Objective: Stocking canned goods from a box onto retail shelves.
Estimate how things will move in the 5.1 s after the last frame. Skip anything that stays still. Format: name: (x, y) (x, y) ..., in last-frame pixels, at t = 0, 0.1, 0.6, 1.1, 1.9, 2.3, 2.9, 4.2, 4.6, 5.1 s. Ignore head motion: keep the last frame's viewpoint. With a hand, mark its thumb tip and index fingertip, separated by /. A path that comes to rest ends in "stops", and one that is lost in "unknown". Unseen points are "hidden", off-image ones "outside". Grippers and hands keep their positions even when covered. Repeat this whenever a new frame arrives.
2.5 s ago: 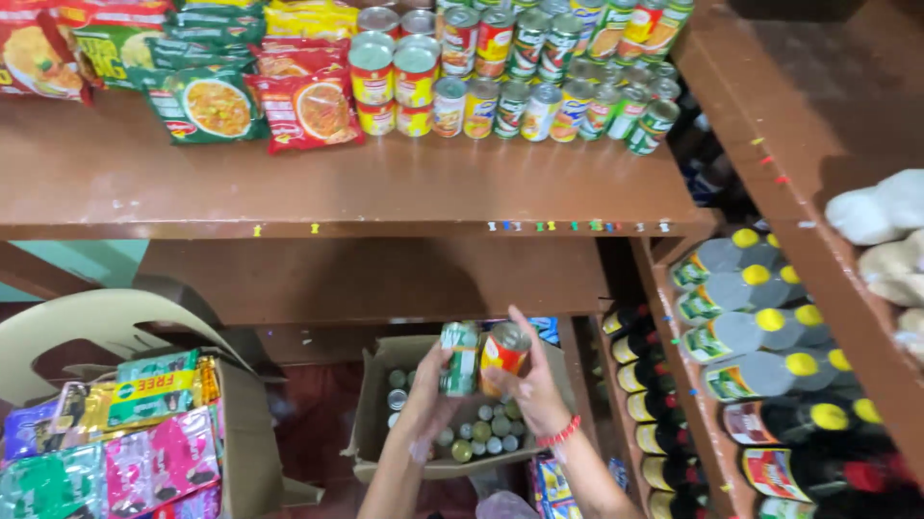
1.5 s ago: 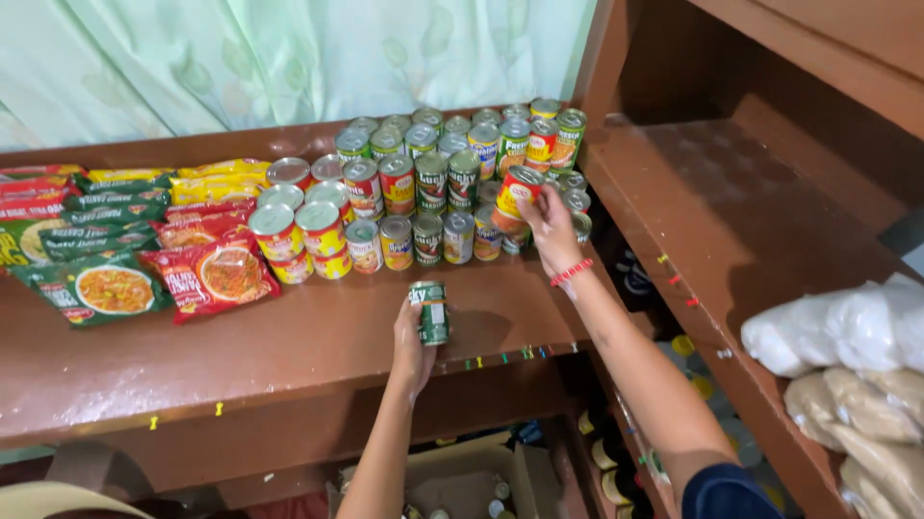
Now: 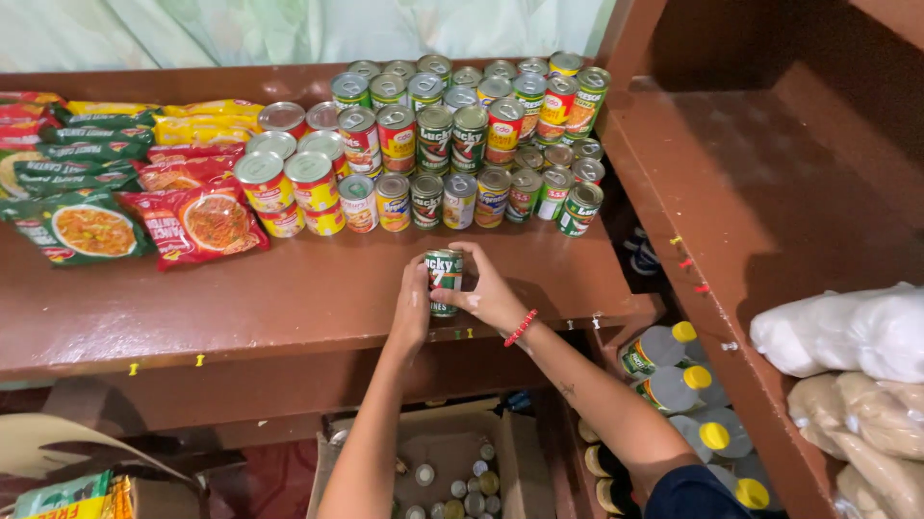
green Lucky 7 can: (443, 281) (457, 269) (546, 134) (538, 132) (524, 145) stops
red Hunt's can: hidden hidden hidden hidden hidden hidden hidden (449, 481) (414, 496) (405, 508)
left hand: (417, 266)/(428, 256) (419, 262)/(440, 253) (429, 264)/(441, 260) (428, 262)/(441, 258) (443, 301)/(450, 289) (377, 502)/(387, 472) outside (396, 515)/(405, 501) (413, 516)/(400, 478) outside/(399, 501)
right hand: (434, 296)/(449, 248) (447, 287)/(465, 234) (537, 149)/(556, 115) (533, 151)/(542, 117) (532, 264)/(540, 233) (465, 438)/(461, 426) outside (441, 497)/(445, 491) (430, 508)/(428, 507) (466, 477)/(465, 466)

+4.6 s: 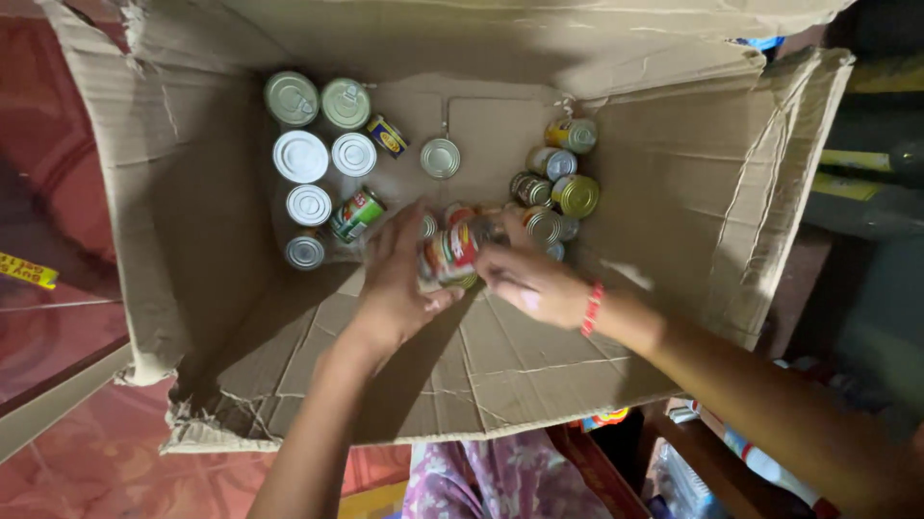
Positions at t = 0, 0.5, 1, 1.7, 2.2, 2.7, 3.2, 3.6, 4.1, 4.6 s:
red Hunt's can: (455, 249) (425, 264) (416, 259) outside hidden hidden hidden hidden hidden hidden
green peas can: (554, 163) (548, 158) (544, 159) outside hidden hidden hidden hidden hidden hidden
left hand: (452, 294)/(416, 204) (436, 293)/(408, 248) (430, 286)/(395, 242) outside unknown
right hand: (497, 283)/(493, 280) (543, 190)/(539, 166) (531, 194)/(531, 174) outside unknown

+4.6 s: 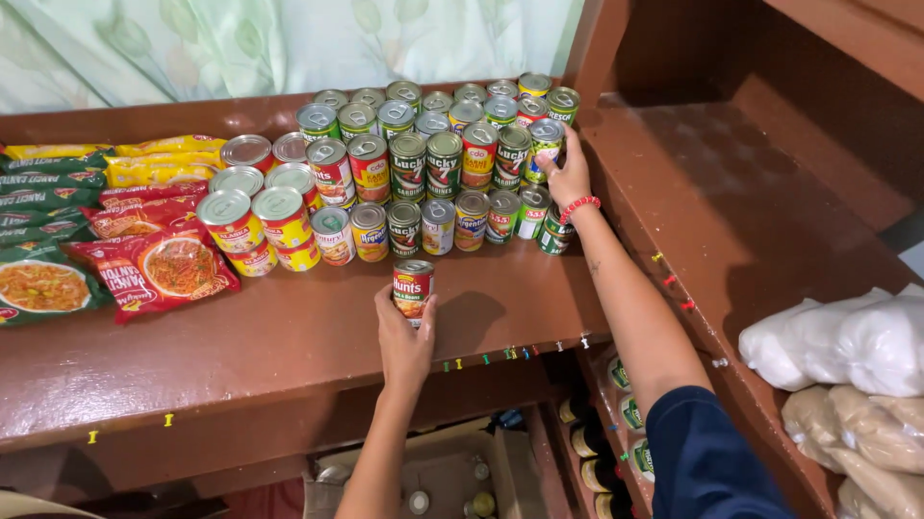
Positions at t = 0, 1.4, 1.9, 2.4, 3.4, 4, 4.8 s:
red Hunt's can: (413, 290) (602, 153) (583, 143) (580, 158) (576, 176) stops
green Lucky 7 can: (556, 231) (556, 231) (556, 231) (556, 231) (558, 234) (573, 223) (596, 118)
left hand: (431, 297)/(393, 283) (449, 315)/(429, 284) stops
right hand: (535, 158)/(555, 121) (585, 166)/(624, 127) (577, 147)/(599, 126) (578, 165)/(599, 144) (572, 211)/(585, 197) (561, 237)/(588, 229) (593, 115)/(614, 100)

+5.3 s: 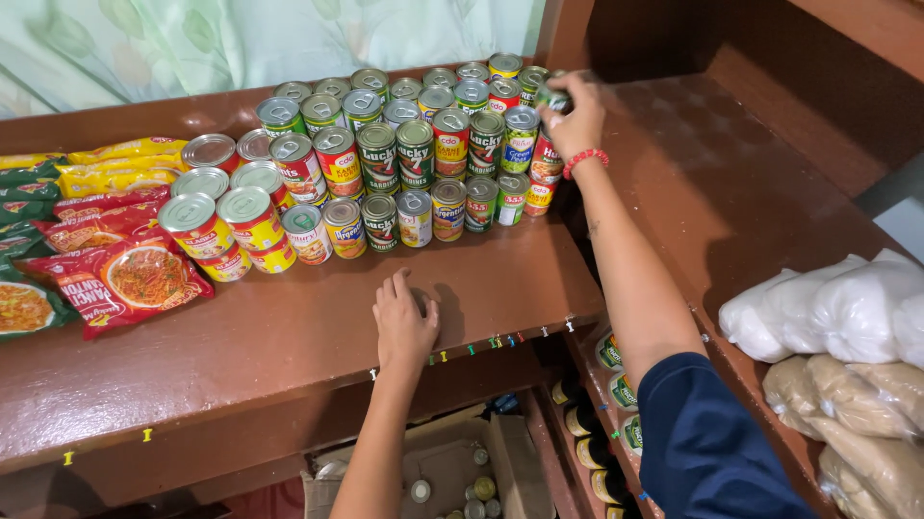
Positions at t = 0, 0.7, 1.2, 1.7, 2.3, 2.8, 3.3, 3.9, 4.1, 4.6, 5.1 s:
red and yellow can: hidden hidden hidden hidden hidden (441, 518) (441, 518) (427, 508) (411, 517) outside outside
gold-lidded can: hidden hidden hidden hidden hidden outside hidden hidden hidden hidden (438, 515)
left hand: (430, 299)/(406, 269) (432, 300)/(409, 269) (428, 299)/(408, 269) (414, 302)/(400, 278) outside outside outside outside outside/(381, 516) outside outside
right hand: (542, 107)/(555, 86) (528, 199)/(525, 178) (511, 195)/(516, 167) (510, 245)/(508, 219) outside outside outside/(440, 517) (442, 513)/(434, 503) (424, 510)/(419, 505) outside (437, 514)/(431, 506)

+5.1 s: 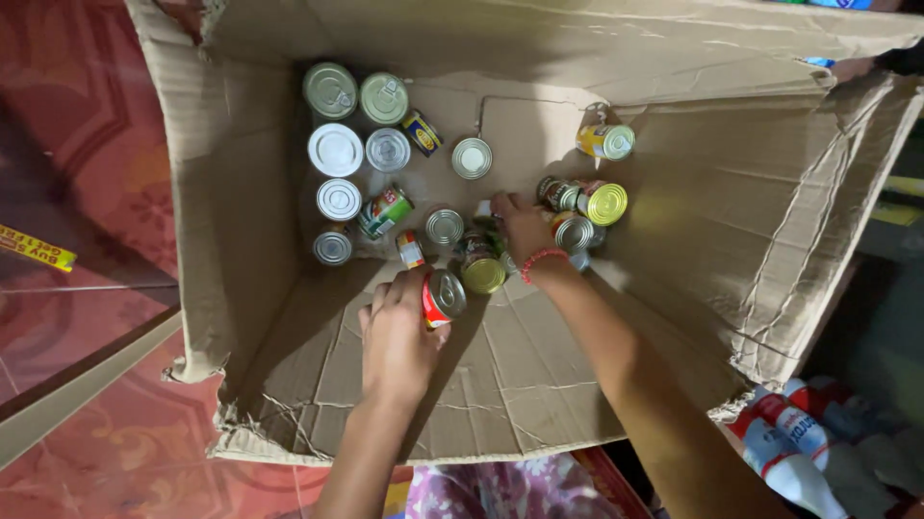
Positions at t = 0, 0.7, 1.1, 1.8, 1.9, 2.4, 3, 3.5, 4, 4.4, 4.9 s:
red and yellow can: (440, 297) (447, 293) (436, 344) hidden hidden hidden hidden hidden hidden hidden hidden
green Lucky 7 can: (557, 193) (550, 187) (520, 222) hidden hidden hidden hidden hidden hidden hidden hidden
gold-lidded can: (498, 219) (472, 202) stops
left hand: (442, 328)/(426, 269) (448, 328)/(432, 261) (490, 373)/(437, 319) unknown
right hand: (501, 221)/(494, 204) (546, 207)/(567, 173) (534, 256)/(551, 202) unknown

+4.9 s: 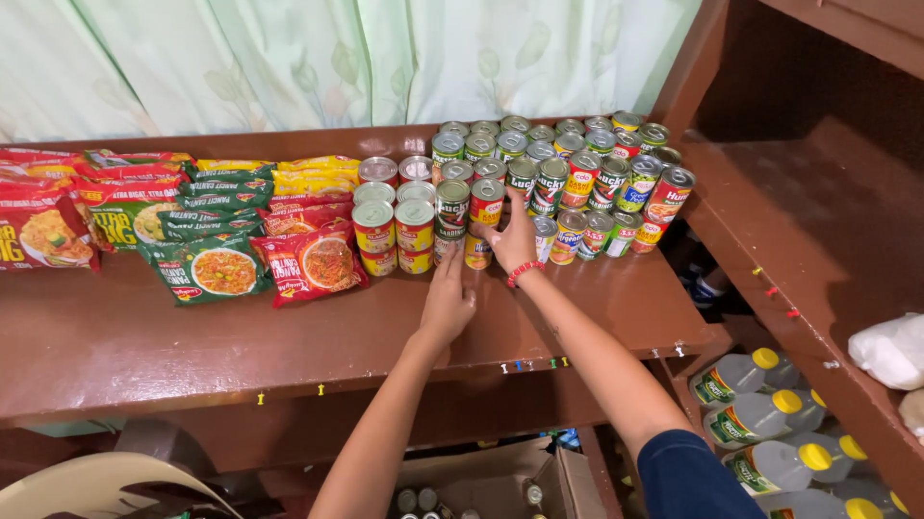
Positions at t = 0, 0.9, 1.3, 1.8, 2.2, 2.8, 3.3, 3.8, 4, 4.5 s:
left hand: (468, 290)/(458, 246) (470, 406)/(475, 390) outside outside outside outside outside outside outside outside
right hand: (472, 226)/(499, 190) (501, 365)/(497, 355) outside outside outside outside outside outside outside outside

